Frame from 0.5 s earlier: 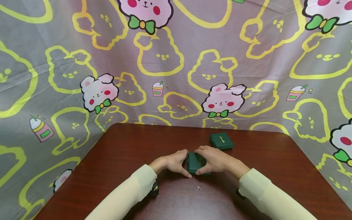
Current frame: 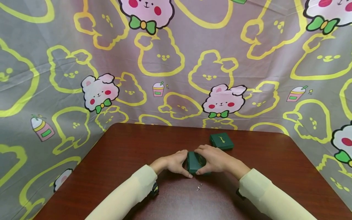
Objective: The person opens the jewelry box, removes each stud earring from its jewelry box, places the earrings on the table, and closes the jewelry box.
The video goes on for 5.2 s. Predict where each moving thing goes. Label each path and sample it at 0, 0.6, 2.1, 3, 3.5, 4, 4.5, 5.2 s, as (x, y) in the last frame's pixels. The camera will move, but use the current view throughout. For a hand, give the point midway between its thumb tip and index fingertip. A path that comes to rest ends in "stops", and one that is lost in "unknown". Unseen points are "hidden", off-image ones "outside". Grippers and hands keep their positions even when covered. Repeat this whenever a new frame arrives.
green jewelry box lid: (198, 161) (198, 160) (200, 159) (205, 159) (206, 162) (208, 161) (211, 161) (213, 162)
right hand: (194, 163) (194, 163) (197, 161) (201, 160) (203, 164) (204, 163) (208, 163) (209, 163)

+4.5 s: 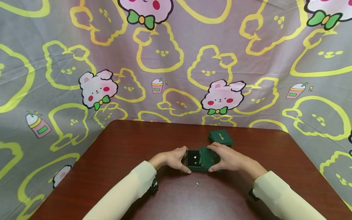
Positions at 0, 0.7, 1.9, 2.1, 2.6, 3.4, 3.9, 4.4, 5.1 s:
green jewelry box lid: (211, 157) (212, 158) (220, 156) (219, 156) (221, 153) (222, 151) stops
right hand: (207, 159) (209, 159) (217, 157) (217, 157) (219, 155) (220, 153) (215, 151) (203, 152) (196, 157)

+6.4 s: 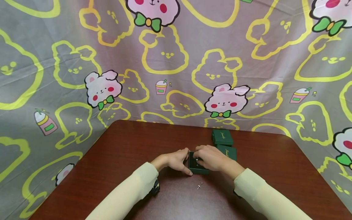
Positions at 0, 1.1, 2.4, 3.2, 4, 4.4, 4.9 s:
small silver stud earring: (197, 159) (198, 159) (200, 159) (201, 159) (202, 160) (202, 162) (201, 166)
right hand: (195, 163) (197, 163) (199, 162) (201, 162) (201, 163) (202, 165) (202, 168)

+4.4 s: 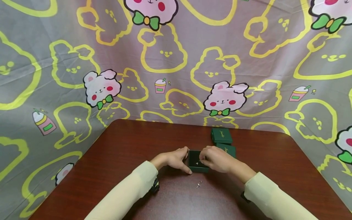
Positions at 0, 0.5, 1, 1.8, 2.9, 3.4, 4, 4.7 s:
small silver stud earring: (201, 161) (201, 164) (201, 166) (202, 166) (201, 171) (201, 178) (194, 181) (194, 181)
right hand: (201, 163) (202, 167) (202, 169) (203, 169) (202, 174) (203, 179) (197, 179) (200, 169)

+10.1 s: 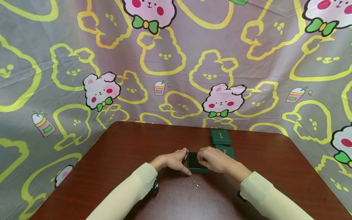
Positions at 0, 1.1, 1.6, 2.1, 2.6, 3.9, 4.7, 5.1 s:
green jewelry box lid: (224, 153) (224, 153) (224, 153) (224, 153) (224, 153) (223, 153) (217, 150) (215, 152)
small silver stud earring: (199, 162) (205, 164) (207, 169) (207, 178) (207, 181) stops
right hand: (200, 164) (205, 166) (207, 172) (208, 181) (209, 183) (221, 153) (215, 151) (214, 153)

